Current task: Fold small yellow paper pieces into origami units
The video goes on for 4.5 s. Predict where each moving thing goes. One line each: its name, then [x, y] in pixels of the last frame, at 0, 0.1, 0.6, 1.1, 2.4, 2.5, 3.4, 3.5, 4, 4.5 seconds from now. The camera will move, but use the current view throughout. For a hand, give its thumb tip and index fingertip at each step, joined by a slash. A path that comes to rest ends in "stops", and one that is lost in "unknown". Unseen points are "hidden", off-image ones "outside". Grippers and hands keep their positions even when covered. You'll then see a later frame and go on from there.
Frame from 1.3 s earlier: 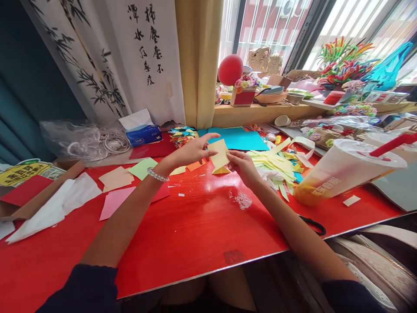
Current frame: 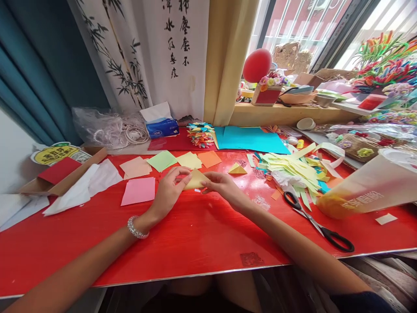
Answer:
yellow paper square: [196, 180] [198, 177] [200, 180] [198, 181] [200, 178] [198, 177] [203, 173] [210, 164] [197, 175] [196, 186]
left hand: [191, 175]/[192, 176] [192, 177]/[191, 178] [196, 180]/[195, 178] [195, 180]/[193, 172] [202, 183]/[197, 192] [199, 180]/[194, 190] [189, 177]/[187, 186] [186, 172]/[186, 178] [187, 174]/[190, 171] [190, 178]/[189, 168]
right hand: [201, 182]/[197, 180] [202, 179]/[200, 173] [201, 181]/[199, 176] [200, 183]/[199, 181] [202, 179]/[202, 187] [207, 175]/[205, 181] [211, 171]/[220, 183] [217, 165]/[223, 176] [207, 175]/[202, 182] [204, 180]/[198, 185]

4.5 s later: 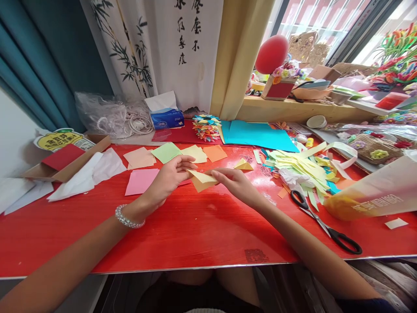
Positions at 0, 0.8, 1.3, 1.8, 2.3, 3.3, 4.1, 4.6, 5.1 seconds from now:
yellow paper square: [203, 180] [210, 175] [207, 171] [204, 175] [205, 178] [205, 178] [205, 178] [206, 176] [204, 175]
left hand: [197, 171]/[195, 161] [193, 182]/[209, 183] [203, 173]/[202, 178] [201, 172]/[201, 163] [203, 173]/[199, 179] [204, 174]/[198, 181] [208, 184]/[201, 193] [203, 182]/[195, 187] [199, 172]/[193, 181]
right hand: [211, 174]/[205, 179] [214, 173]/[208, 172] [211, 174]/[206, 172] [205, 182]/[203, 180] [202, 187]/[203, 182] [203, 186]/[211, 192] [208, 185]/[216, 192] [212, 183]/[223, 193] [214, 173]/[216, 186]

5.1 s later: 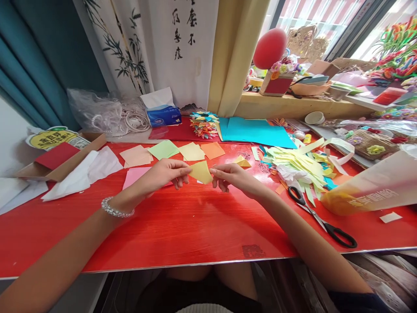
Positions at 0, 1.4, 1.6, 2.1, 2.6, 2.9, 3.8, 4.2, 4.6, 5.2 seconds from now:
yellow paper square: [201, 172] [205, 176] [204, 173] [206, 180] [205, 170] [206, 181] [204, 183] [206, 186] [205, 189] [208, 195]
left hand: [196, 169]/[190, 179] [198, 169]/[198, 166] [196, 166]/[195, 160] [202, 177]/[209, 174] [198, 181]/[209, 164] [203, 172]/[201, 168] [207, 177]/[202, 179] [210, 187]/[201, 191] [210, 181]/[206, 188] [214, 190]/[202, 199]
right hand: [211, 171]/[214, 183] [208, 174]/[207, 180] [208, 173]/[204, 174] [210, 173]/[207, 177] [214, 165]/[205, 165] [206, 174]/[205, 174] [204, 176]/[211, 184] [208, 174]/[209, 180] [207, 175]/[207, 180] [203, 177]/[206, 184]

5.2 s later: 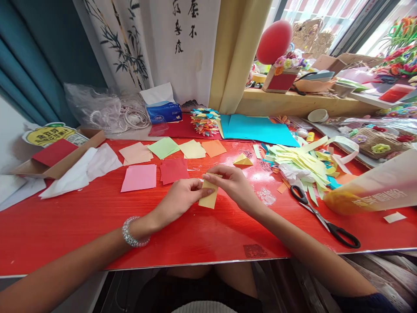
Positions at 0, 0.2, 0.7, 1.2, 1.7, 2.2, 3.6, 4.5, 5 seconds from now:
yellow paper square: [209, 194] [210, 193] [208, 199] [213, 185] [229, 186] [232, 192] stops
yellow paper square: [192, 149] [192, 149] [192, 149] [192, 149] [196, 149] [213, 137] [221, 160] [218, 169] [219, 170]
left hand: [215, 189]/[203, 198] [216, 190]/[204, 198] [213, 189]/[207, 199] [212, 190]/[211, 205] [196, 153]/[190, 147] [200, 140]/[206, 134] [219, 165]/[216, 148] [221, 157]/[213, 167] [220, 157]/[212, 165]
right hand: [204, 175]/[207, 182] [205, 174]/[209, 182] [204, 178]/[210, 185] [214, 166]/[219, 173] [221, 172]/[219, 178] [233, 144]/[216, 156] [220, 159]/[220, 156] [218, 161]/[216, 171] [220, 161]/[220, 172]

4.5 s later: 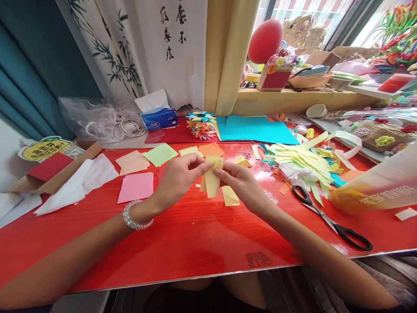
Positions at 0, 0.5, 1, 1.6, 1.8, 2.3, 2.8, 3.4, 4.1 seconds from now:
yellow paper square: [212, 177] [213, 178] [212, 180] [209, 179] [209, 180] [209, 181] [206, 187] [204, 190] [203, 184]
left hand: [215, 163]/[208, 173] [215, 163]/[208, 171] [218, 168]/[217, 157] [213, 164]/[212, 168] [213, 163]/[208, 172] [214, 165]/[209, 172] [217, 172]/[208, 180] [214, 169]/[207, 178] [211, 163]/[206, 170]
right hand: [213, 168]/[212, 178] [215, 167]/[216, 178] [212, 170]/[219, 183] [204, 182]/[204, 189] [203, 182]/[204, 188] [203, 183]/[207, 190] [205, 178]/[214, 194] [200, 184]/[211, 196] [201, 186]/[223, 197]

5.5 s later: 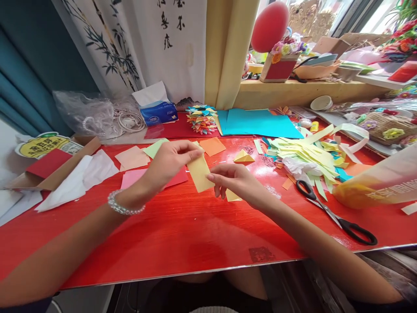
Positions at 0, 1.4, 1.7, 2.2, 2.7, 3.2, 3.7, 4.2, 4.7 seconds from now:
yellow paper square: [233, 196] [222, 194] [221, 176] [220, 175] [220, 174] [216, 180] stops
yellow paper square: [200, 172] [222, 184] [221, 175] [219, 174] [220, 173] [217, 178] stops
left hand: [203, 149]/[200, 156] [216, 180]/[223, 178] [215, 172]/[220, 164] [218, 171]/[221, 168] [220, 168]/[218, 167] [217, 165]/[214, 169] [219, 171]/[211, 175] [220, 176]/[215, 176] [216, 166]/[206, 174]
right hand: [206, 176]/[208, 183] [232, 174]/[232, 175] [225, 172]/[230, 171] [223, 168]/[222, 175] [219, 172]/[219, 180] [214, 184]/[215, 191] [212, 184]/[215, 192] stops

